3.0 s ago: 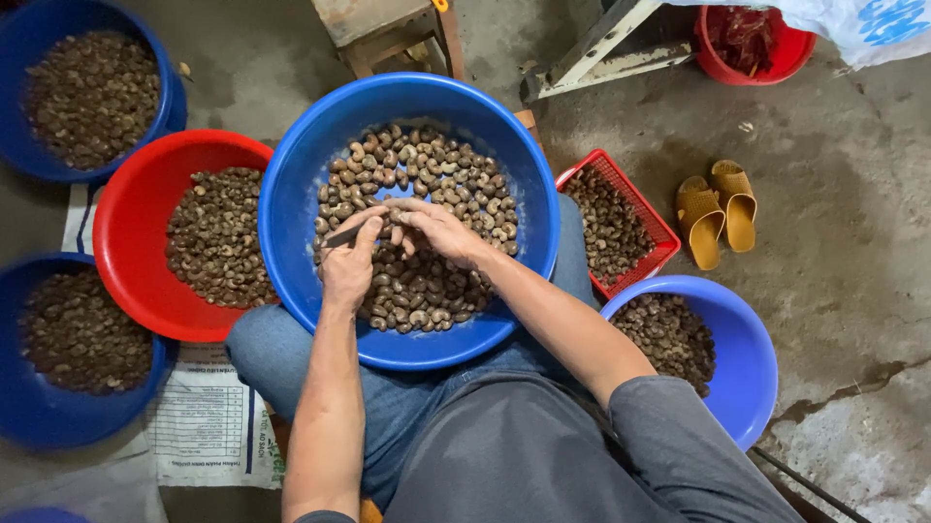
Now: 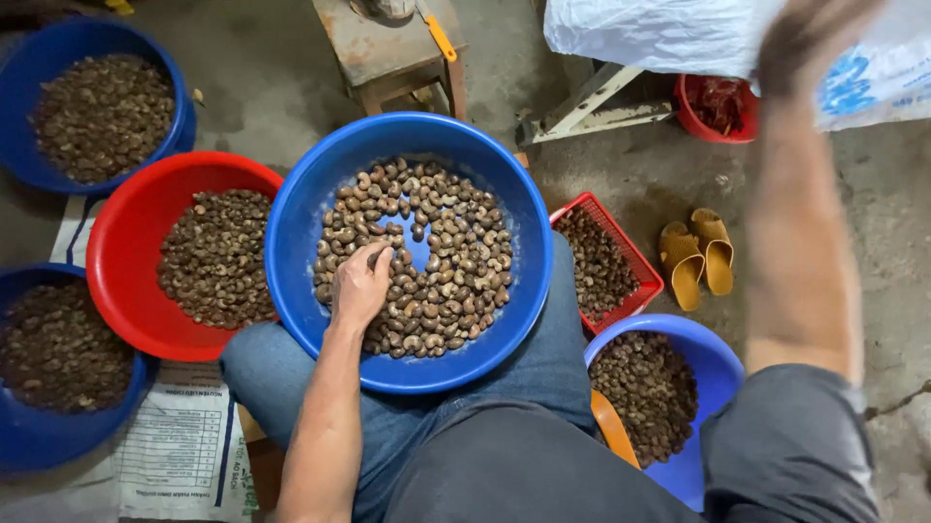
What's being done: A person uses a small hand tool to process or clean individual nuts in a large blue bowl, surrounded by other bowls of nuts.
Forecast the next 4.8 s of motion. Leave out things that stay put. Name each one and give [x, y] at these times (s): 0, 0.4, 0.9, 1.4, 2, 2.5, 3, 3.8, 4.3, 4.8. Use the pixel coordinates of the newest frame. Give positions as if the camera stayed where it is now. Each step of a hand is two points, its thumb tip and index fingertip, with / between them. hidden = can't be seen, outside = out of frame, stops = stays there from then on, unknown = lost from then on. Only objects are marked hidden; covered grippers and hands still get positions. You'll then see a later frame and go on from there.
small dark metal knife: [374, 259] [352, 258] [364, 259] [352, 259] [351, 257] [358, 257] [351, 256] [347, 258] [348, 259] [354, 260]
left hand: [386, 252]/[386, 244] [364, 247]/[367, 242] [376, 248]/[378, 243] [379, 243]/[384, 237] [381, 240]/[390, 232] [389, 244]/[394, 237] [384, 242]/[390, 235] [382, 243]/[387, 235] [386, 245]/[391, 238] [391, 245]/[394, 239]
right hand: [860, 5]/outside [398, 284]/[391, 264] [398, 304]/[392, 300] [399, 252]/[393, 235] [399, 242]/[398, 223] [392, 256]/[394, 226] [393, 252]/[392, 225] [394, 251]/[396, 224] [396, 255]/[395, 227] [397, 258]/[395, 231]

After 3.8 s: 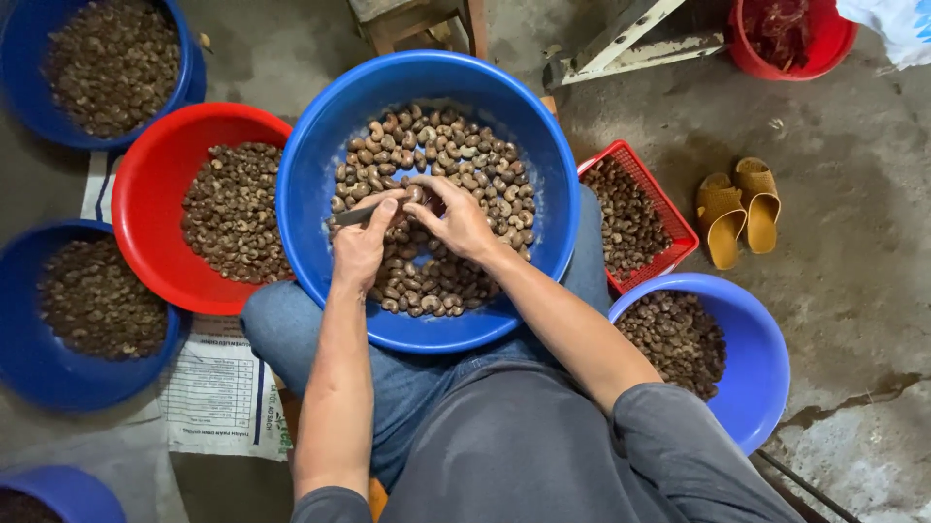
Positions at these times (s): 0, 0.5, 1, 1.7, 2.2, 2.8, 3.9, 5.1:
small dark metal knife: [356, 215] [358, 216] [364, 217] [361, 218] [358, 215] [351, 212] [373, 212] [380, 212]
right hand: [406, 207]/[408, 178] [409, 212]/[407, 181] [409, 215]/[407, 186] [408, 213]/[405, 187] [412, 197]/[405, 174] [410, 205]/[403, 178] [654, 285]/[652, 293] [459, 217]/[472, 208]

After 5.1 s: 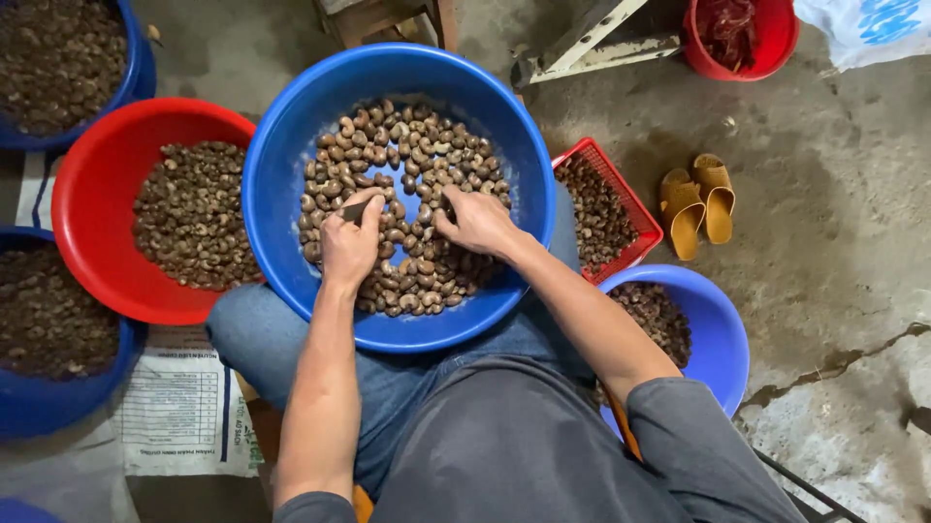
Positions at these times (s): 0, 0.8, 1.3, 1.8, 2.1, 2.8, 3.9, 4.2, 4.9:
small dark metal knife: [355, 211] [341, 215] [337, 216] [342, 216] [334, 214] stops
right hand: [436, 215]/[448, 206] [379, 194]/[376, 184] [379, 202]/[378, 182] [384, 204]/[382, 181] [381, 204]/[384, 181] [377, 205]/[386, 184] [376, 203]/[376, 179] stops

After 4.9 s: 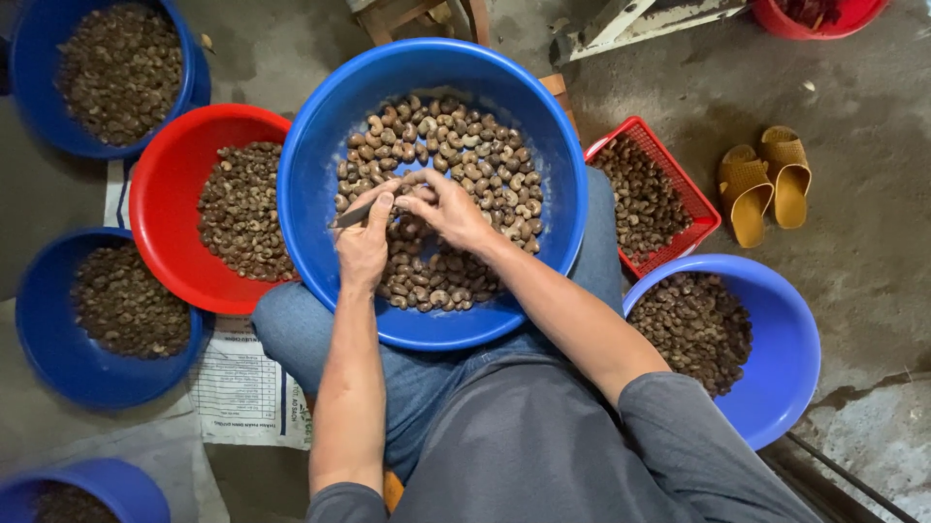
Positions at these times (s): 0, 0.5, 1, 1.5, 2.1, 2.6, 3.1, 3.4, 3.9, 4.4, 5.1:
small dark metal knife: [355, 215] [351, 218] [352, 220] [349, 219] [349, 218] [340, 217] [355, 211] [362, 211] [386, 217] [395, 218] [326, 217]
left hand: [388, 194]/[396, 183] [385, 192]/[394, 181] [388, 193]/[396, 182] [383, 193]/[392, 182] [381, 193]/[391, 180] [368, 189]/[377, 177] [381, 189]/[388, 182] [390, 190]/[395, 184] [399, 202]/[403, 192] [407, 204]/[410, 193] [346, 193]/[352, 178]
right hand: [401, 202]/[399, 183] [405, 185]/[399, 179] [408, 179]/[394, 181] [406, 183]/[393, 181] [410, 182]/[394, 179] [413, 174]/[402, 168] [677, 182]/[676, 172] [701, 292]/[698, 298] [586, 257]/[561, 236] [555, 400]/[501, 415] [409, 181]/[403, 167]

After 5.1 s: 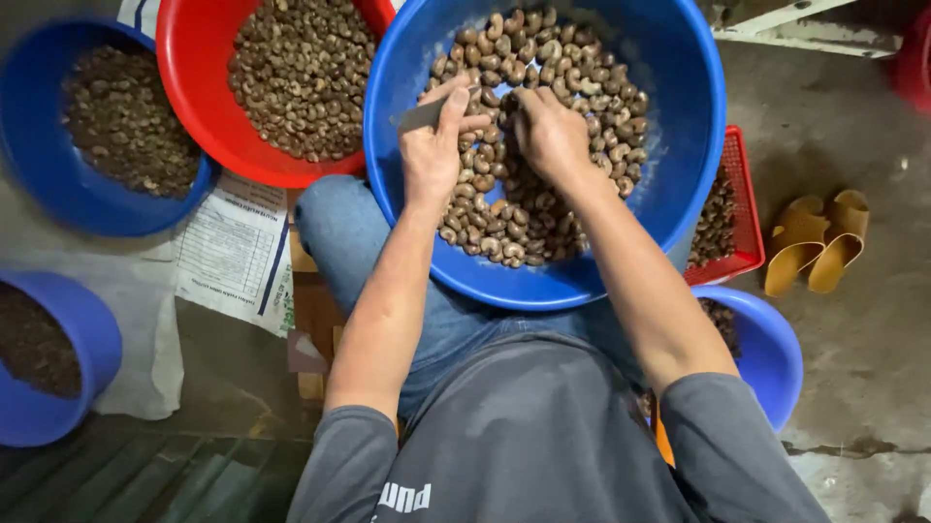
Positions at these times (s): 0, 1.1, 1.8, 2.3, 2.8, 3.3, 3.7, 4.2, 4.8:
small dark metal knife: [423, 115] [464, 130] stops
left hand: [460, 95]/[466, 80] [511, 123]/[519, 111] stops
right hand: [514, 107]/[513, 89] [517, 129]/[517, 100] [513, 131]/[516, 100] [508, 133]/[517, 98] [509, 134]/[519, 101] [505, 138]/[516, 104] [509, 143]/[519, 107] stops

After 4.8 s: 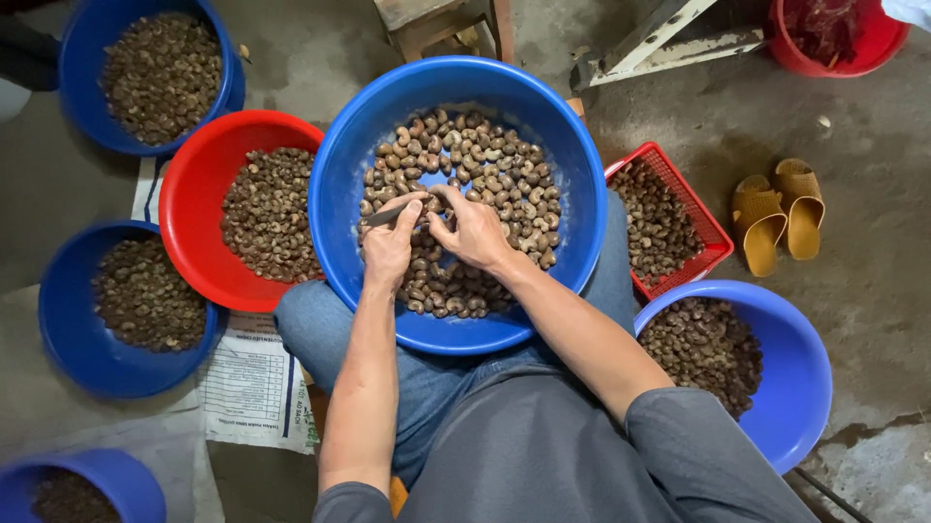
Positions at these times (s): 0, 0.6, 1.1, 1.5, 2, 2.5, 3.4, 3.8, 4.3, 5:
right hand: [431, 218]/[431, 191] [434, 204]/[424, 191] [429, 200]/[421, 187] [427, 199]/[418, 186] [429, 201]/[418, 186] [429, 204]/[419, 185] [430, 198]/[420, 184] [430, 201]/[420, 185] [430, 202]/[421, 186] [491, 189]/[486, 170]

